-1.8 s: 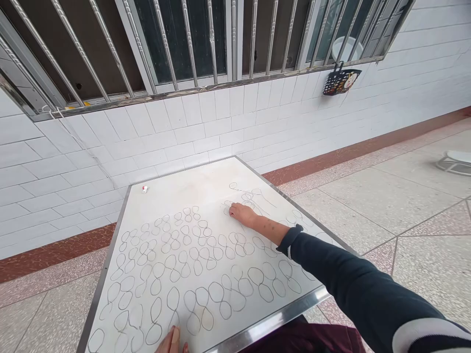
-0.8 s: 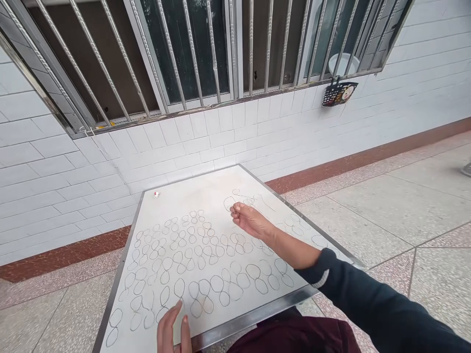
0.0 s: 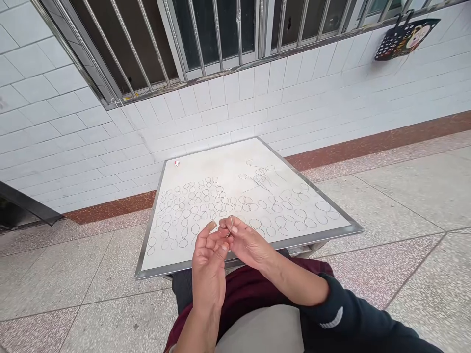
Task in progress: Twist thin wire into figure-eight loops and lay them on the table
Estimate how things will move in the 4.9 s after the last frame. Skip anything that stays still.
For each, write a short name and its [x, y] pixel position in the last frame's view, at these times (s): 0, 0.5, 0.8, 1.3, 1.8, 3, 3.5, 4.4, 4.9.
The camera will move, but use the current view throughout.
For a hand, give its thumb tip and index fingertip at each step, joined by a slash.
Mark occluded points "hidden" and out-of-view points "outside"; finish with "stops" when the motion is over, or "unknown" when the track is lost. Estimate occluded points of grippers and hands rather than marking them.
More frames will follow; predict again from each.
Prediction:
thin metal wire piece: [230, 227] [221, 239] [218, 246] [221, 251] [222, 261] [216, 256] [217, 253] [212, 250] [212, 252]
left hand: [225, 241]/[213, 224] [216, 244]/[201, 231] [213, 245]/[198, 232] [220, 250]/[208, 235] [218, 261]/[216, 243] [219, 260]/[211, 241] [214, 258]/[207, 240] [207, 252]/[200, 242] [207, 253]/[200, 243]
right hand: [231, 228]/[232, 230] [225, 240]/[223, 241] [219, 251]/[221, 251] [224, 250]/[224, 253] [226, 258]/[228, 267] [223, 245]/[227, 251] [226, 242]/[225, 248] [218, 240]/[219, 243] [218, 242]/[221, 244]

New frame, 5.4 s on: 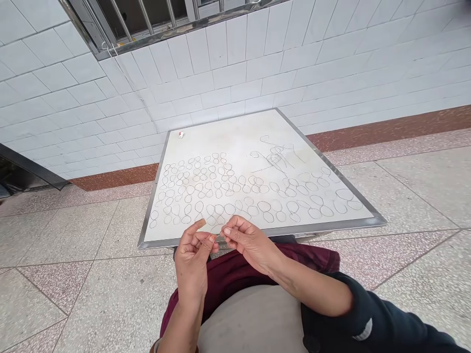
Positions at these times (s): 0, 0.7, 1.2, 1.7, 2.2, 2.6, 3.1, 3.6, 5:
thin metal wire piece: [219, 234] [219, 236] [224, 235] [226, 235] [225, 233] [223, 232] [226, 227] [225, 230] [227, 233]
left hand: [212, 236]/[203, 222] [217, 237]/[209, 219] [221, 236]/[217, 219] [224, 236]/[219, 217] [224, 234]/[223, 212] [221, 224]/[226, 210] [218, 227]/[207, 208] [221, 231]/[210, 215] [226, 235]/[208, 214]
right hand: [225, 230]/[229, 231] [224, 232]/[222, 237] [230, 231]/[227, 235] [233, 231]/[230, 235] [226, 238]/[224, 234] [228, 235]/[224, 236] [230, 219]/[231, 225] [227, 227]/[229, 231] [228, 232]/[233, 234]

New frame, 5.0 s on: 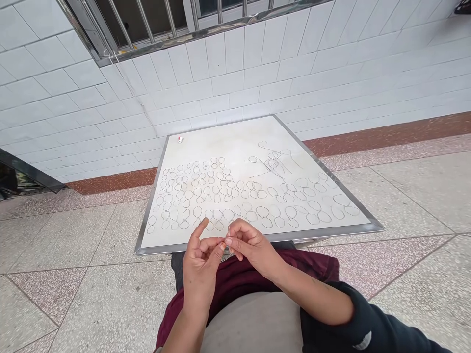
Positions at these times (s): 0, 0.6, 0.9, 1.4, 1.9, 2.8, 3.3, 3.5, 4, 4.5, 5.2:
left hand: [225, 241]/[207, 220] [225, 247]/[210, 220] [223, 242]/[210, 221] [225, 244]/[215, 223] [223, 242]/[213, 223] [216, 240]/[201, 223] [214, 241]/[192, 222] [212, 240]/[192, 223] [214, 240]/[195, 223] stops
right hand: [227, 239]/[232, 241] [226, 237]/[224, 240] [227, 233]/[227, 237] [226, 237]/[223, 240] [226, 236]/[218, 231] [220, 242]/[223, 243] [221, 241]/[223, 246] [222, 241]/[223, 246] [222, 241]/[224, 248] [223, 246]/[225, 248] [227, 239]/[224, 237]

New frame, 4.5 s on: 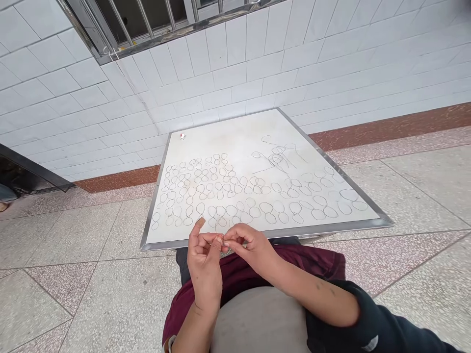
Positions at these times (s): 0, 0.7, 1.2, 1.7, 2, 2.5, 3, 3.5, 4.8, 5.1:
thin metal wire piece: [223, 241] [227, 242] [229, 244] [232, 248] [230, 246] [230, 246] [228, 243] [233, 244] stops
left hand: [219, 236]/[202, 220] [218, 236]/[198, 220] [225, 238]/[209, 220] [227, 241]/[216, 222] [225, 240]/[213, 222] [226, 240]/[210, 223] [224, 237]/[214, 221] [230, 241]/[221, 223] [232, 243]/[221, 221] [235, 244]/[221, 221]
right hand: [226, 242]/[227, 244] [229, 235]/[227, 233] [229, 234]/[225, 235] [230, 235]/[226, 237] [229, 234]/[226, 238] [228, 237]/[225, 240] [227, 235]/[227, 238] [230, 234]/[232, 239] [233, 240]/[233, 244] [235, 236]/[236, 242]

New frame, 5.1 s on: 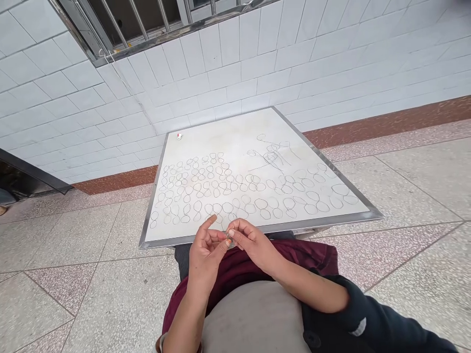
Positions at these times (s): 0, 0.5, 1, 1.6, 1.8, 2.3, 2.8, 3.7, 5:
thin metal wire piece: [229, 240] [229, 242] [232, 240] [233, 246] [233, 246] [235, 250] [229, 246] [223, 239] [226, 242]
left hand: [229, 238]/[216, 217] [227, 236]/[215, 218] [228, 237]/[220, 220] [231, 241]/[223, 223] [231, 244]/[226, 225] [232, 248]/[228, 231] [225, 242]/[215, 224] [217, 241]/[207, 223] [220, 240]/[209, 223]
right hand: [229, 230]/[230, 237] [229, 229]/[223, 233] [232, 226]/[224, 230] [231, 233]/[224, 228] [231, 236]/[223, 227] [231, 241]/[220, 235] [232, 240]/[228, 245] [235, 244]/[225, 248] [233, 241]/[224, 242]

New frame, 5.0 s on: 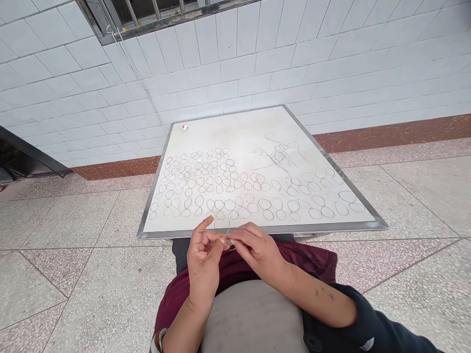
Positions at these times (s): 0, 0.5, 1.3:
thin metal wire piece: [228, 239] [232, 240] [243, 254]
left hand: [223, 237]/[212, 219] [227, 237]/[218, 219] [239, 247]/[221, 217]
right hand: [236, 239]/[226, 240] [239, 240]/[231, 241] [244, 240]/[230, 231]

